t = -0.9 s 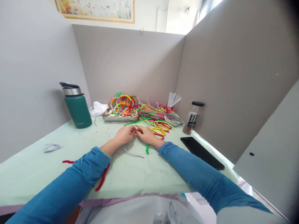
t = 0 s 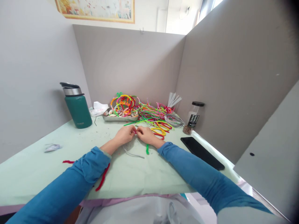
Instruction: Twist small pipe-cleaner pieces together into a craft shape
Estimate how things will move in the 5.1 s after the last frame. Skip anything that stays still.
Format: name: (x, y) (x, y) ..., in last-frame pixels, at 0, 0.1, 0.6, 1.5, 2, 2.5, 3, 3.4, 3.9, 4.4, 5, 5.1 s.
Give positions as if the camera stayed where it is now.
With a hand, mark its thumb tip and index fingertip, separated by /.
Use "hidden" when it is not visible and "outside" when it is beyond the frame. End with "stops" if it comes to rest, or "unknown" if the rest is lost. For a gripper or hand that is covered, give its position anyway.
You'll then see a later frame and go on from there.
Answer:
small pink pipe cleaner: (135, 132) (135, 132) (136, 132) (136, 132) (136, 131) (136, 131) (135, 131) (135, 132) (132, 138) stops
left hand: (133, 133)/(136, 132) (133, 133)/(136, 132) (134, 133)/(136, 132) (135, 132)/(136, 132) (135, 132)/(137, 132) (135, 132)/(137, 131) (135, 132)/(137, 132) (135, 132)/(136, 132) (135, 132)/(136, 134) (135, 133)/(134, 138) stops

